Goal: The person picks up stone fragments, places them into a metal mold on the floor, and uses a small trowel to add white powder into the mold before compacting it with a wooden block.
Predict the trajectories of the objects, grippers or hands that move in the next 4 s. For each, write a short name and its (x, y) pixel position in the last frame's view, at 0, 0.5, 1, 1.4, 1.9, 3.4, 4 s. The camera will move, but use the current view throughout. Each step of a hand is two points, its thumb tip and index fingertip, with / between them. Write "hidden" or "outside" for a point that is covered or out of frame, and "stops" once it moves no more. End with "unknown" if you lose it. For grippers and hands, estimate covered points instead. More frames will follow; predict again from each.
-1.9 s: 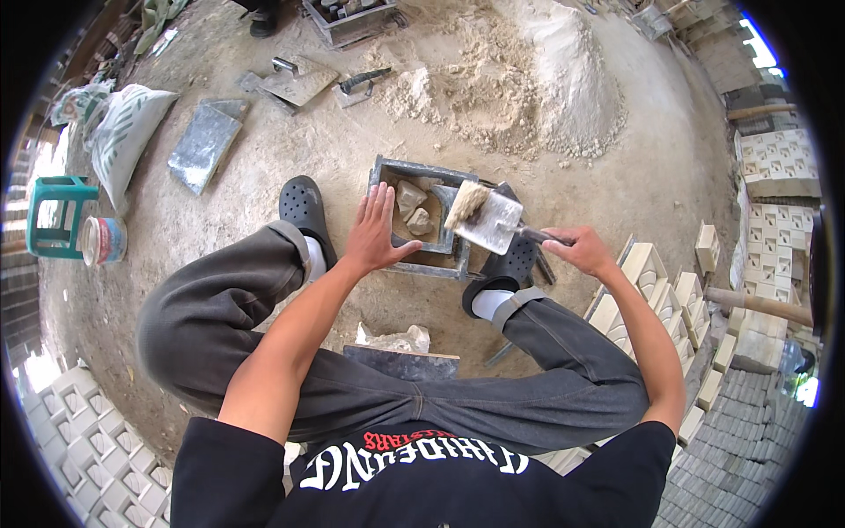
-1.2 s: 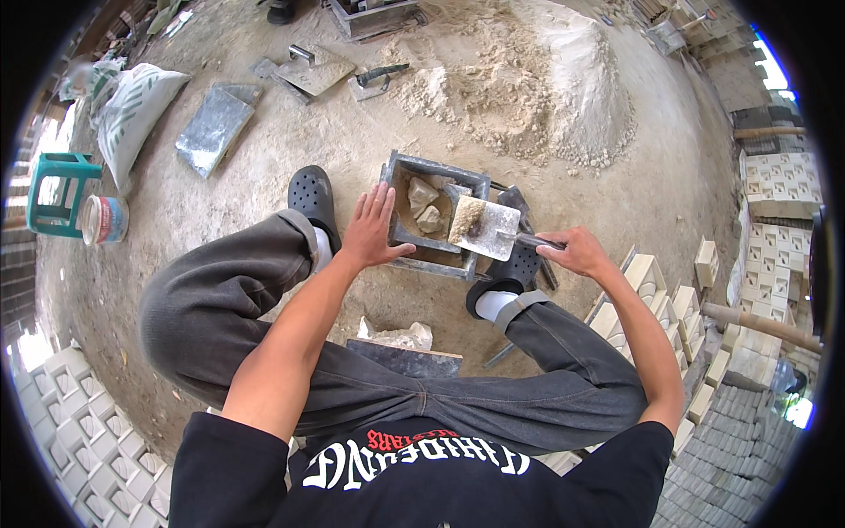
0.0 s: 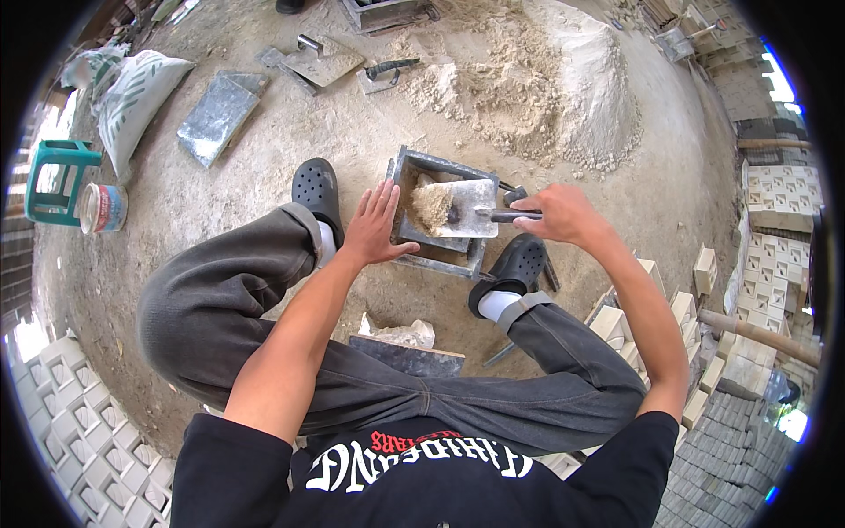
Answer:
small square-bladed trowel with black handle: (479, 213) (512, 215) (546, 197) (562, 209) (628, 211) (580, 215) (571, 219)
left hand: (416, 248)/(394, 186) (418, 247)/(395, 187) (433, 240)/(409, 184) (456, 226)/(439, 172) (484, 244)/(489, 204) (399, 301)/(432, 279) (438, 305)/(463, 272)
right hand: (521, 225)/(518, 209) (544, 238)/(539, 220) (562, 228)/(563, 209) (550, 242)/(553, 222) (587, 238)/(591, 224) (554, 240)/(554, 250) (529, 291)/(536, 289)

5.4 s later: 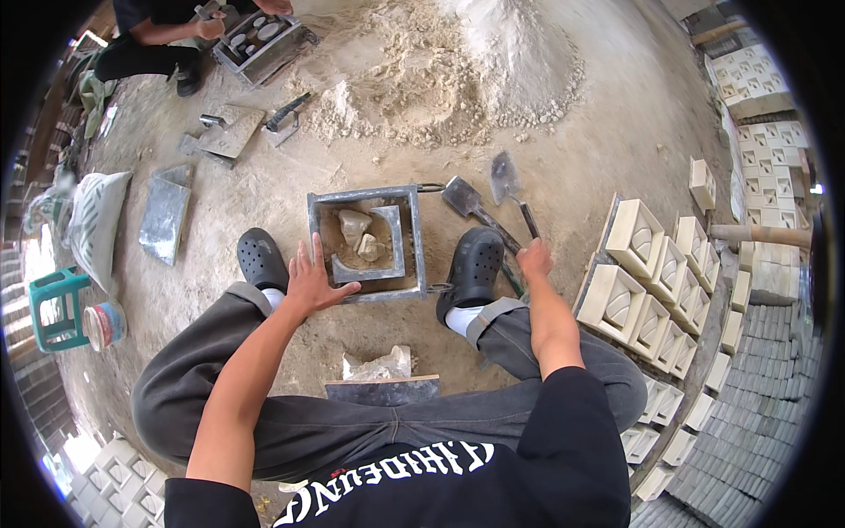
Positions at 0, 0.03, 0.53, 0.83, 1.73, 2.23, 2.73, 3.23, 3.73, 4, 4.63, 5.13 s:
dusty block-headed tamper: (485, 218) (485, 218) (487, 219) (499, 190) (506, 206) (440, 259) (443, 261) (428, 258) (429, 281) (419, 293) stops
left hand: (358, 288)/(312, 233) (359, 287)/(312, 233) (355, 289)/(309, 236) (361, 284)/(316, 230) (359, 265)/(308, 235) stops
right hand: (527, 250)/(535, 244) (526, 252)/(534, 245) (527, 260)/(533, 252) (543, 208)/(552, 197) (547, 152)/(542, 183) (458, 222)/(453, 253) (449, 229)/(442, 256) (424, 229)/(424, 258) (437, 247)/(438, 274) (429, 259)/(430, 284) (451, 254)/(446, 283) (431, 255)/(429, 279)

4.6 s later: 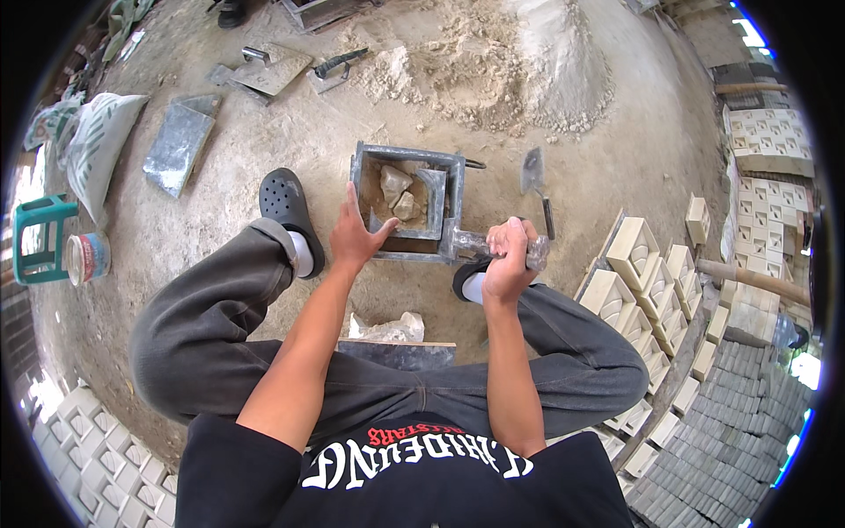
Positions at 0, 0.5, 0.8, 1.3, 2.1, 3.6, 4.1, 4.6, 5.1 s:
right hand: (513, 219)/(503, 245) (494, 217)/(485, 239) (491, 210)/(485, 234) (502, 216)/(494, 241) (500, 213)/(491, 238) (491, 216)/(487, 243) (498, 223)/(488, 244) (512, 223)/(500, 246) (492, 209)/(486, 235)

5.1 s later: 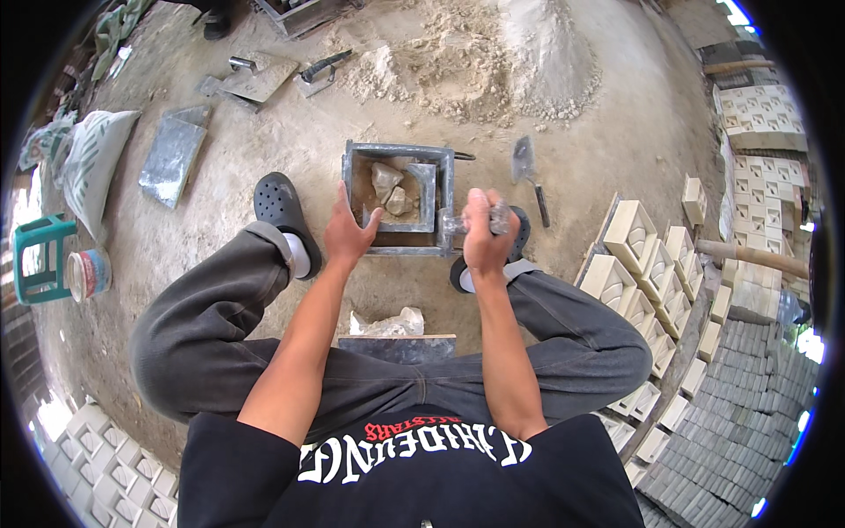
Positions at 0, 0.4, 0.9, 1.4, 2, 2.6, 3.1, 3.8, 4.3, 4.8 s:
dusty block-headed tamper: (473, 224) (485, 229) (476, 204) (473, 179) (473, 154) (469, 144) (476, 168) (474, 182) (480, 206) (489, 213)
right hand: (481, 197)/(477, 223) (491, 197)/(486, 224) (487, 175)/(478, 196) (485, 141)/(481, 164) (477, 116)/(474, 135) (470, 107)/(469, 132) (481, 129)/(479, 154) (473, 149)/(477, 173) (484, 177)/(483, 202) (492, 183)/(488, 210)

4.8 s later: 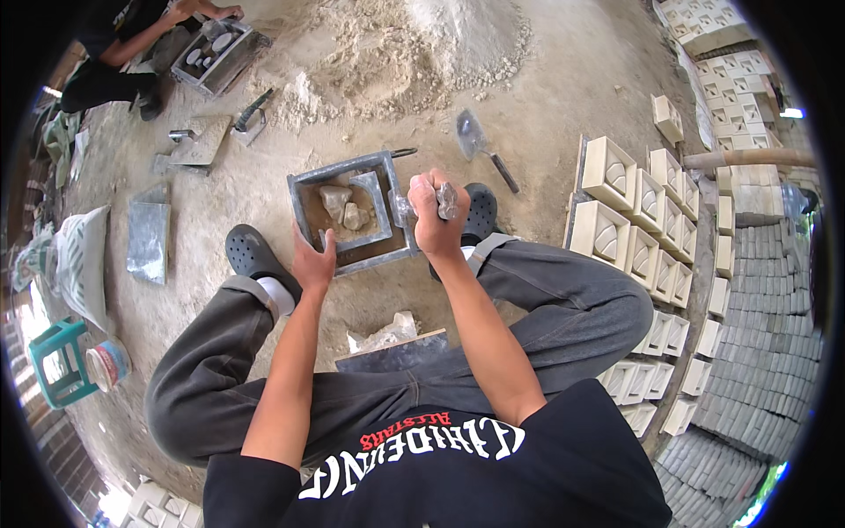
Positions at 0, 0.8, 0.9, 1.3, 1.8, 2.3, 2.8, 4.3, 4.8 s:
dusty block-headed tamper: (421, 205) (419, 232) (428, 236) (416, 230) (423, 229) (417, 221) (411, 223) (399, 179) (399, 171)
right hand: (412, 175)/(421, 201) (415, 207)/(419, 227) (422, 206)/(423, 226) (417, 206)/(419, 226) (430, 197)/(431, 221) (413, 196)/(420, 217) (408, 189)/(420, 214) (390, 142)/(397, 166) (391, 132)/(399, 161)

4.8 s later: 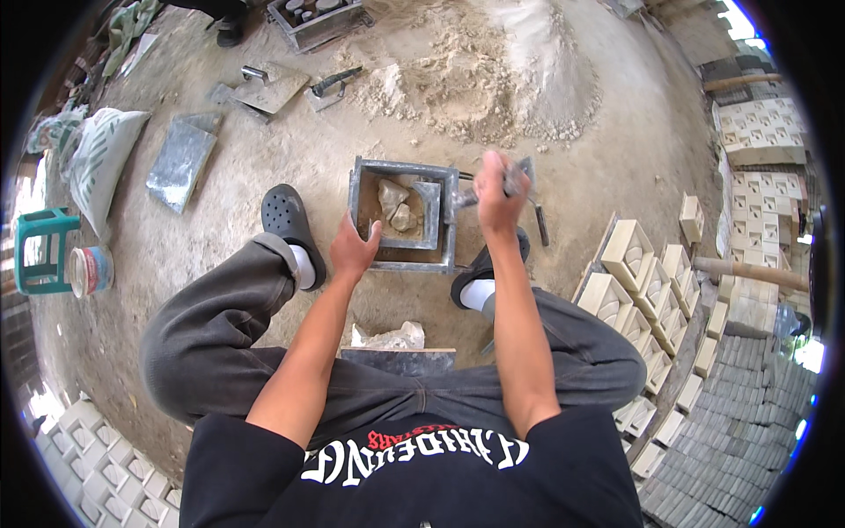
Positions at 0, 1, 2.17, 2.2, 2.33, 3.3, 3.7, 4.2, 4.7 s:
dusty block-headed tamper: (482, 194) (475, 254) (485, 236) (482, 234) (480, 227) (481, 176) (478, 175) (474, 168) (470, 143)
right hand: (489, 158)/(484, 186) (477, 225)/(478, 249) (502, 208)/(496, 234) (496, 203)/(492, 229) (493, 193)/(489, 218) (499, 137)/(491, 161) (501, 133)/(493, 157) (548, 159)/(494, 164) (496, 111)/(473, 152)

